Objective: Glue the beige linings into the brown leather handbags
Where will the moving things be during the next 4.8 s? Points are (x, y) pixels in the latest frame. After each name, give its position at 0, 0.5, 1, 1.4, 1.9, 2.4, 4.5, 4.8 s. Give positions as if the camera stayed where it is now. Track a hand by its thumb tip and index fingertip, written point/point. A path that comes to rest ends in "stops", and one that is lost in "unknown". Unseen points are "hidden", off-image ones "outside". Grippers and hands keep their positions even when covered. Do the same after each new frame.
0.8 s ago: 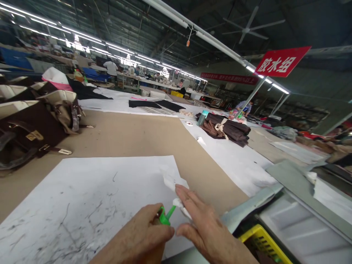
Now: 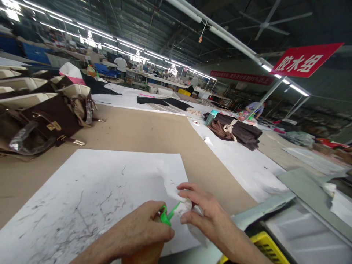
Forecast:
white wiping cloth: (175, 191) (164, 193) (191, 252) (197, 251) (198, 247) (208, 193) hidden hidden
amber glue bottle with green nozzle: (151, 241) (142, 251) (135, 259) (141, 214) (147, 218) (136, 257) hidden hidden
left hand: (166, 234)/(161, 228) (164, 245)/(158, 237) (154, 250)/(150, 240) (152, 214)/(158, 213) (154, 222)/(152, 222) (154, 257)/(152, 247) unknown
right hand: (182, 219)/(176, 200) (182, 221)/(174, 209) (178, 234)/(179, 239) (173, 218)/(187, 226) (178, 218)/(180, 222) (188, 226)/(185, 230) unknown

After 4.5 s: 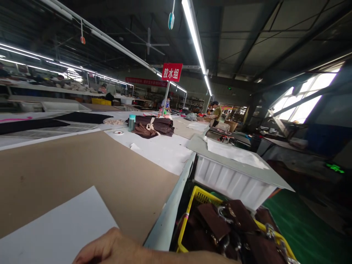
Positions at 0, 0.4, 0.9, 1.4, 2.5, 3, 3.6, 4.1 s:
white wiping cloth: hidden hidden outside (94, 253) outside (34, 258) outside outside

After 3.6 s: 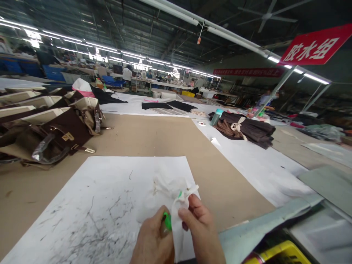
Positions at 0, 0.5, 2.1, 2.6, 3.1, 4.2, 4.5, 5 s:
white wiping cloth: (173, 199) (165, 190) (178, 200) (162, 221) (185, 181) (173, 208) (177, 220) (185, 226)
amber glue bottle with green nozzle: (162, 231) (158, 217) (156, 248) (155, 258) (148, 245) (133, 218) (131, 215) (137, 215)
left hand: (176, 226)/(173, 229) (160, 217)/(166, 211) (166, 260)/(165, 254) (155, 263)/(176, 245) (158, 253)/(154, 250) (148, 209)/(151, 204) (147, 213)/(153, 205) (148, 214)/(151, 207)
right hand: (179, 207)/(178, 198) (179, 192)/(178, 190) (195, 198)/(192, 195) (173, 225)/(176, 213) (201, 180)/(205, 184) (173, 200)/(177, 206) (175, 199)/(179, 208) (185, 201)/(192, 213)

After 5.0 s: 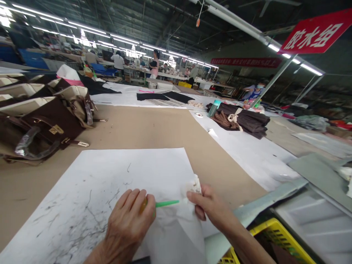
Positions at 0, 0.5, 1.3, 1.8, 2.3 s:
white wiping cloth: (187, 216) (240, 159) (240, 162) (292, 206) (277, 256)
amber glue bottle with green nozzle: (137, 208) (162, 204) (218, 181) (231, 183) (231, 183)
left hand: (149, 207)/(152, 200) (179, 202)/(172, 194) (230, 178)/(222, 169) (255, 199)/(252, 183) (271, 223)/(269, 233)
right hand: (187, 193)/(193, 203) (244, 164)/(247, 153) (243, 169)/(243, 169) (324, 205)/(315, 196) (311, 252)/(286, 225)

